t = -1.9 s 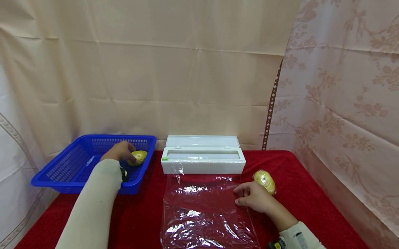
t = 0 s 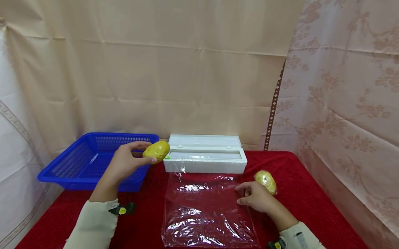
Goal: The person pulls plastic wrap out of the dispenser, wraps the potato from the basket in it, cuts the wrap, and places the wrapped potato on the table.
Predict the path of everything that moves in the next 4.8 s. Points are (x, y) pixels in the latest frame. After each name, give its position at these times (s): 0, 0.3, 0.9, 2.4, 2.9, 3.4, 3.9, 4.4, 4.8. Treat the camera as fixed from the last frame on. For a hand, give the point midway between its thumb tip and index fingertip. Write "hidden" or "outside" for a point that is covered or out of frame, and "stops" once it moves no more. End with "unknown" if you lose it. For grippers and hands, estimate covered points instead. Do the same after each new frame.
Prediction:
yellow potato: (156, 151) (165, 157) (180, 170) (209, 208) stops
left hand: (155, 152) (163, 157) (179, 171) (208, 209) (208, 206) (209, 205) (206, 199) (190, 216) (176, 243)
right hand: (237, 197) (237, 196) (237, 197) (237, 197) (237, 197) (236, 197) (235, 198) (236, 205) (243, 240)

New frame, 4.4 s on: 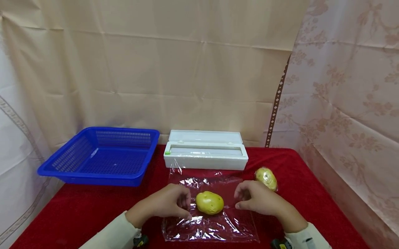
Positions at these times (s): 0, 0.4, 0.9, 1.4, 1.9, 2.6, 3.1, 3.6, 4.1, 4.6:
clear plastic wrap sheet: (209, 205) (209, 205) (208, 206) (208, 204) (207, 198) (208, 196) stops
left hand: (190, 212) (176, 239) (168, 238) (167, 227) (169, 215) (172, 200) (173, 195) (174, 192) (177, 196) (178, 200)
right hand: (236, 202) (243, 238) (245, 240) (247, 234) (247, 222) (245, 207) (245, 199) (240, 196) (237, 199) (235, 202)

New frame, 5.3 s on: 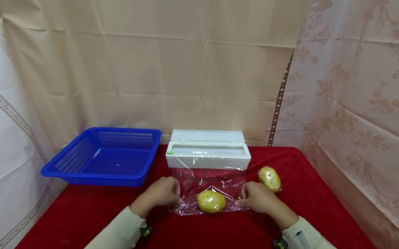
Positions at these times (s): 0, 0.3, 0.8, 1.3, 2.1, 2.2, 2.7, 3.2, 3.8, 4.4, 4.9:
yellow potato: (211, 201) (211, 201) (211, 201) (212, 202) (212, 202) (212, 202) (211, 203) (211, 200) (212, 194) (212, 191) (212, 187)
clear plastic wrap sheet: (209, 194) (210, 194) (210, 194) (211, 193) (211, 193) (211, 192) (210, 192) (210, 191) (210, 187) (211, 185) (211, 183)
left hand: (180, 200) (181, 201) (178, 196) (201, 191) (207, 205) (207, 205) (207, 203) (208, 196) (208, 196) (206, 189) (206, 184)
right hand: (242, 201) (241, 202) (243, 198) (224, 197) (215, 207) (215, 207) (216, 204) (215, 198) (214, 195) (215, 190) (216, 182)

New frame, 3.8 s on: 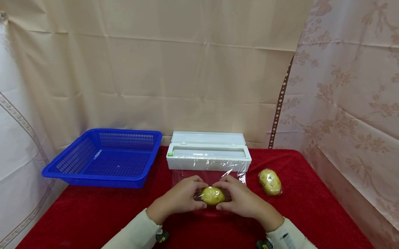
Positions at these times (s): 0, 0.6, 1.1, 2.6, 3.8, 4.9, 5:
yellow potato: (213, 196) (212, 192) (213, 188) (210, 182) (208, 181) stops
clear plastic wrap sheet: (211, 189) (211, 187) (212, 183) (208, 181) (203, 180) (188, 183) (188, 183)
left hand: (209, 197) (207, 191) (207, 186) (202, 175) (183, 155) (175, 154) (174, 154)
right hand: (214, 197) (216, 192) (216, 184) (218, 173) (218, 173) (183, 151) (179, 152)

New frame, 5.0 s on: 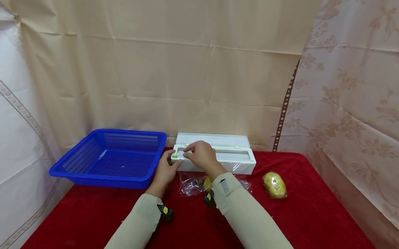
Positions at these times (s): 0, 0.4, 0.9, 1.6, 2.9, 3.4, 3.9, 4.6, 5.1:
green cutter slider: (175, 156) (174, 156) (176, 156) (179, 155) (191, 157) (199, 157) (206, 157) (211, 157) (216, 158)
right hand: (184, 153) (177, 155) (176, 155) (181, 155) (192, 157) (201, 157) (207, 158) (213, 157) (217, 158)

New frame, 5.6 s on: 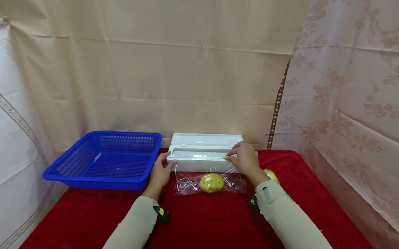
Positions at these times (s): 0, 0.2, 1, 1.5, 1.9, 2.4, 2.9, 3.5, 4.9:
green cutter slider: (224, 158) (228, 157) (240, 158) (242, 158) (247, 159) stops
left hand: (174, 156) (174, 156) (174, 156) (174, 156) (174, 156) (174, 156) (177, 158) (176, 168) (181, 175)
right hand: (227, 157) (230, 158) (243, 158) (245, 158) (249, 159) (240, 160) (237, 165) (242, 173) (241, 181)

